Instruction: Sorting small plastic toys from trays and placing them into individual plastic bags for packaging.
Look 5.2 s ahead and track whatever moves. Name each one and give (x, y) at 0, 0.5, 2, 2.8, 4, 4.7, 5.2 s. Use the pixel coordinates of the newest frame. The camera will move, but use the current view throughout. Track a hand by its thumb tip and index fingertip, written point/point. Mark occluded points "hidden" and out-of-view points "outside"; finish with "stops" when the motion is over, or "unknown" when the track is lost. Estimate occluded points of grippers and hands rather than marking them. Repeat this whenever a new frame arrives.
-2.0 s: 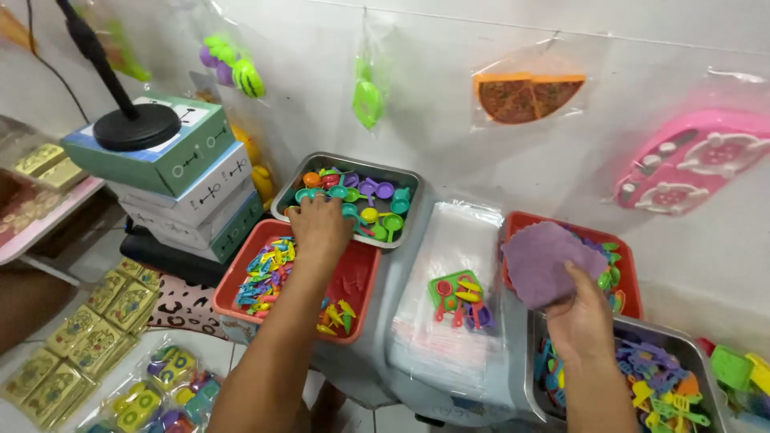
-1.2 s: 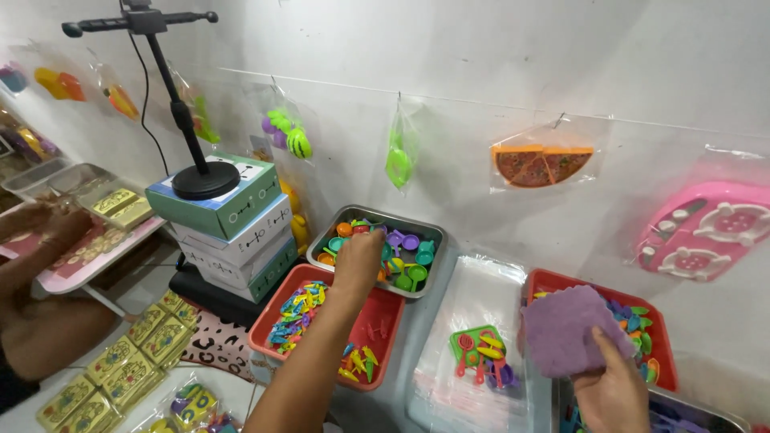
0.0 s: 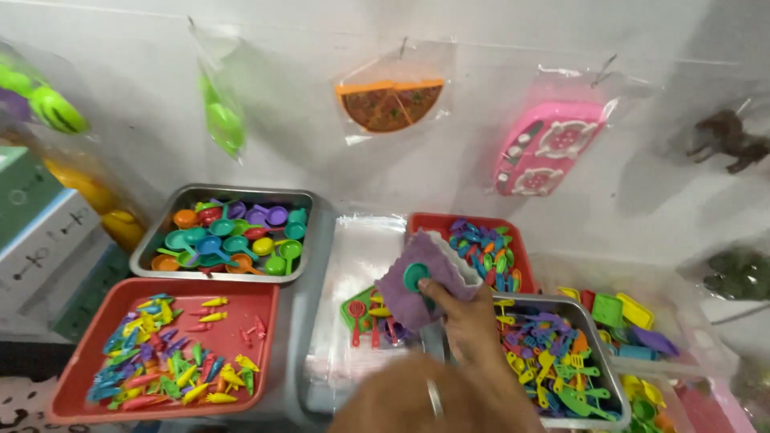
purple cloth: (423, 281) (436, 278) (390, 280) (390, 308) (420, 313) (392, 318) (391, 318)
teal toy pan: (416, 278) (434, 275) (396, 264) (398, 295) hidden (386, 274) (378, 275)
right hand: (421, 286)/(432, 267) (427, 281)/(446, 257) (389, 303)/(388, 281) (413, 304)/(400, 279) (409, 289)/(414, 286) (397, 297)/(392, 287) (380, 291)/(387, 313)

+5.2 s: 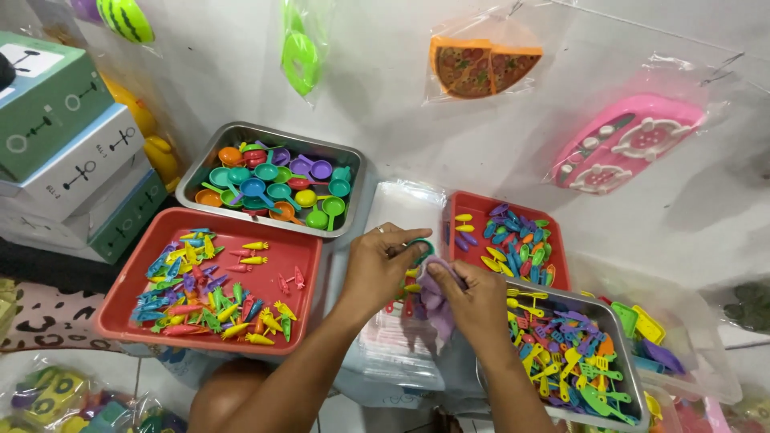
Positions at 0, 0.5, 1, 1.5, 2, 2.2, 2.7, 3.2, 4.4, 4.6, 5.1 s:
purple cloth: (439, 296) (497, 275) (482, 268) (475, 272) (467, 273) (464, 274) (466, 266) (441, 265) (461, 273) (459, 274) (457, 287)
teal toy pan: (420, 250) (410, 266) (401, 283) stops
purple toy vegetable pair: hidden hidden hidden hidden hidden (187, 246) hidden hidden (438, 271) (425, 242) (425, 249)
left hand: (422, 251)/(427, 232) (405, 268)/(406, 234) (289, 243)/(291, 238) (213, 273)/(199, 254) (220, 273)/(213, 267) (205, 246)/(200, 248) (271, 241)/(272, 243) (435, 265)/(434, 261) (425, 281)/(427, 271) (419, 261)/(417, 249) (432, 269)/(435, 257)
right hand: (432, 267)/(434, 290) (517, 252)/(508, 250) (502, 249)/(502, 246) (492, 250)/(491, 249) (482, 253)/(479, 258) (481, 253)/(481, 253) (502, 253)/(492, 241) (463, 278)/(451, 257) (492, 254)/(469, 253) (483, 263)/(468, 255) (455, 271)/(454, 276)

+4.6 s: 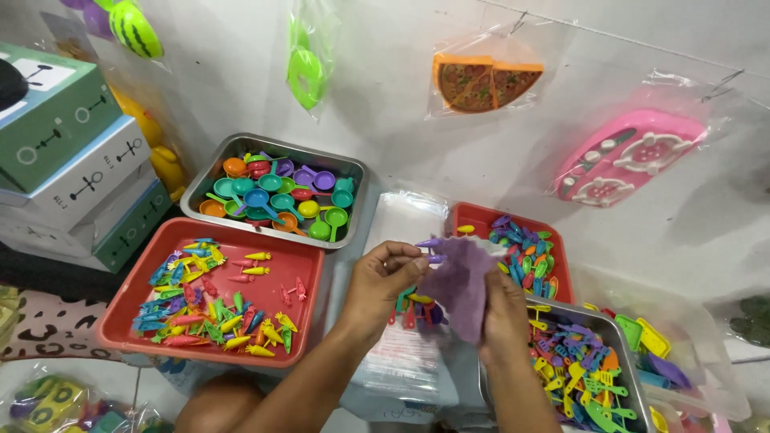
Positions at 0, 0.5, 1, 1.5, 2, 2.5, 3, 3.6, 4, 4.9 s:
purple cloth: (463, 283) (461, 295) (456, 306) (474, 288) (471, 287) (456, 309) (497, 248) (444, 220) stops
purple toy vegetable pair: (430, 250) (430, 257) (431, 264) (432, 271) hidden hidden hidden (351, 284) stops
left hand: (424, 269)/(422, 257) (436, 277)/(439, 265) (440, 281)/(443, 272) (427, 266)/(422, 246) (436, 267)/(445, 253) (447, 314)/(445, 300) (395, 325)/(393, 296) (367, 323)/(370, 324) (358, 317)/(371, 320) (373, 310)/(389, 294)
right hand: (487, 272)/(472, 264) (459, 279)/(459, 284) (451, 287)/(446, 280) (518, 255)/(485, 266) (489, 269)/(482, 271) (456, 326)/(450, 298) (518, 241)/(510, 235) (416, 315)/(407, 284) (412, 300)/(408, 262) (411, 326)/(411, 320)

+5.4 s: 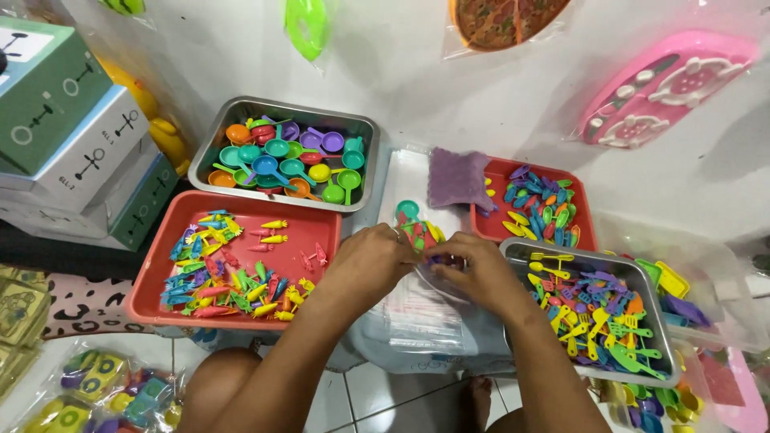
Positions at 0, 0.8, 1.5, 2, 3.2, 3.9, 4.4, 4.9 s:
clear plastic bag: (419, 259) (425, 250) (428, 267) (456, 269) (403, 244) (401, 240) (442, 264) (438, 282)
green toy stove: (417, 235) (435, 220) (454, 252) (454, 252) (412, 247) (421, 206) (569, 182) (564, 215)
left hand: (410, 267)/(411, 268) (419, 220)/(425, 211) (422, 213)/(465, 198) (463, 245)/(466, 236) (374, 203)/(388, 203) (366, 203)/(372, 200) (436, 250)/(446, 245) (453, 241)/(458, 230)
right hand: (435, 272)/(427, 257) (436, 263)/(429, 257) (453, 286)/(451, 278) (500, 260)/(491, 238) (412, 264)/(409, 235) (423, 213)/(432, 185) (581, 165)/(588, 138) (587, 219)/(587, 204)

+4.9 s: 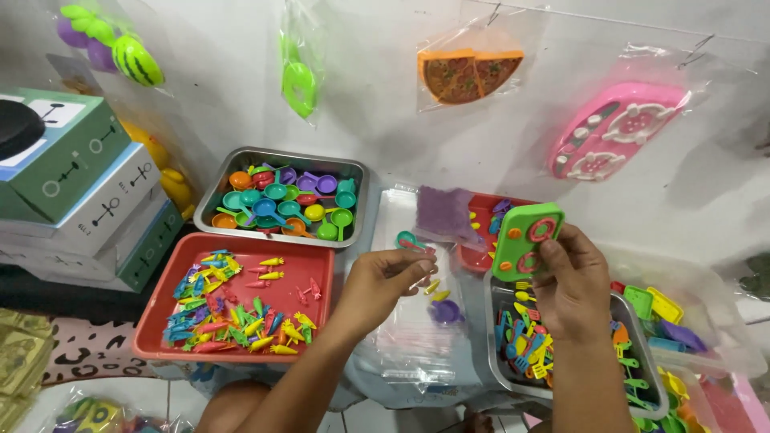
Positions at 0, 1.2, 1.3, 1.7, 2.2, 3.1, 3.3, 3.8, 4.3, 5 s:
clear plastic bag: (421, 310) (430, 331) (429, 331) (427, 332) (429, 334) (432, 333) (432, 333) (433, 331) (437, 334) (429, 337)
green toy stove: (527, 242) (475, 260) (475, 260) (469, 253) (470, 254) (478, 252) (474, 254) (510, 245) (492, 251) (470, 267)
left hand: (427, 269)/(432, 259) (445, 288)/(447, 273) (445, 290)/(447, 274) (440, 291)/(438, 270) (448, 296)/(445, 276) (449, 288)/(446, 271) (451, 290)/(447, 270) (449, 284)/(453, 276) (453, 304)/(451, 288) (447, 301)/(443, 289)
right hand: (550, 246)/(549, 231) (487, 260)/(492, 235) (487, 257)/(494, 232) (485, 252)/(487, 233) (483, 249)/(488, 236) (492, 247)/(495, 239) (490, 247)/(491, 239) (528, 247)/(532, 236) (510, 255)/(519, 241) (482, 262)/(484, 243)

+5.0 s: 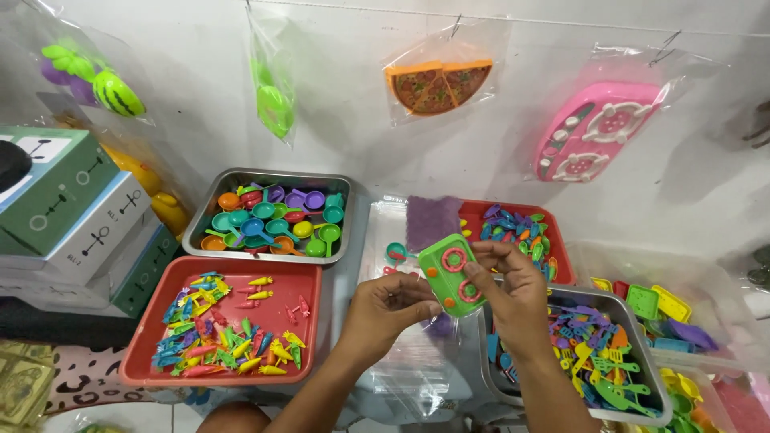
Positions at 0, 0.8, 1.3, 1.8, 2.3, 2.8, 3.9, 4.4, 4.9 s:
clear plastic bag: (417, 349) (411, 346) (417, 336) (424, 329) (431, 315) (428, 305) (451, 280) (441, 266) (433, 271)
green toy stove: (454, 275) (451, 284) (452, 290) (452, 292) (439, 296) (428, 297) (436, 301) (426, 292) (426, 298)
left hand: (435, 311)/(431, 298) (424, 291)/(426, 286) (428, 309)/(437, 288) (432, 299)/(443, 286) (424, 288)/(438, 274) (419, 284)/(429, 275) (433, 298)/(440, 281) (424, 281)/(431, 270) (422, 279)/(433, 271)
right hand: (468, 269)/(470, 249) (460, 275)/(463, 255) (455, 292)/(458, 266) (448, 304)/(449, 268) (447, 301)/(458, 249) (462, 292)/(462, 282) (470, 286)/(472, 287) (458, 288)/(458, 280) (447, 303)/(449, 291)

